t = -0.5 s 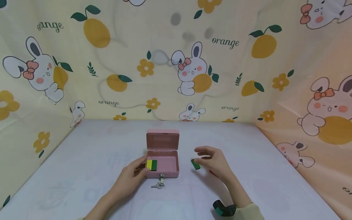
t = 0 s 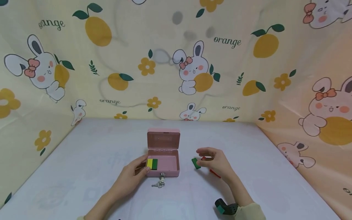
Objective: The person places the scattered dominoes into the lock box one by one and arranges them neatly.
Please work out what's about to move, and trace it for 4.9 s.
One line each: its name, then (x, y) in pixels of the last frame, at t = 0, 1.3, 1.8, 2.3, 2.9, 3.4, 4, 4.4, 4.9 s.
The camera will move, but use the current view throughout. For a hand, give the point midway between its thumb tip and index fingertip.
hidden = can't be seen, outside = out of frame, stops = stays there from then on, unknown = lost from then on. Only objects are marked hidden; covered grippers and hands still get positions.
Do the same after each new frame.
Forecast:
right hand: (200, 156) (197, 163) (197, 163) (198, 164) (198, 164) (197, 164) (198, 162) stops

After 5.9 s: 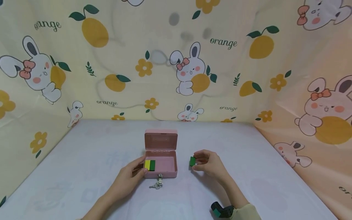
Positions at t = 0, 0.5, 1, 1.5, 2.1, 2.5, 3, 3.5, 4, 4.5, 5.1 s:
green domino: (192, 161) (194, 160) (193, 160) (192, 160) (190, 157) (186, 158) (178, 158) (171, 160) (166, 161) (161, 161) (159, 163)
right hand: (196, 161) (197, 160) (197, 158) (196, 159) (194, 157) (189, 158) (181, 159) (173, 160) (169, 160) (165, 161) (162, 162)

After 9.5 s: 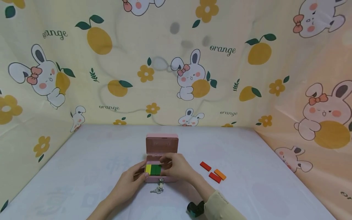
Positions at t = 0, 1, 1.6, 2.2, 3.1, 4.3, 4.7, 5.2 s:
right hand: (163, 167) (206, 161) (221, 170) stops

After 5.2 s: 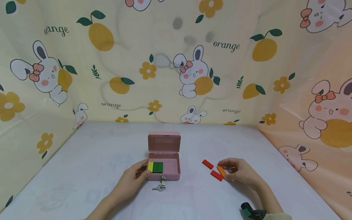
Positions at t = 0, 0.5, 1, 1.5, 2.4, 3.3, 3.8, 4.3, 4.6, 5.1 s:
orange domino: (222, 171) (221, 171) (221, 170) (222, 170) (222, 167) (219, 165) (213, 166) (209, 164) (204, 162) (196, 161)
right hand: (223, 169) (223, 170) (223, 169) (223, 168) (224, 164) (220, 164) (215, 164) (211, 165) (206, 162) (198, 161)

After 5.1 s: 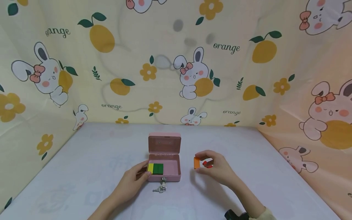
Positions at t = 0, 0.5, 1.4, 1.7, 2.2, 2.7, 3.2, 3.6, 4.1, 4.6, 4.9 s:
orange domino: (196, 163) (190, 161) (181, 163) (177, 164) (173, 166) (169, 167) (166, 167) stops
right hand: (198, 163) (192, 162) (182, 163) (178, 164) (173, 166) (170, 166) (167, 166) stops

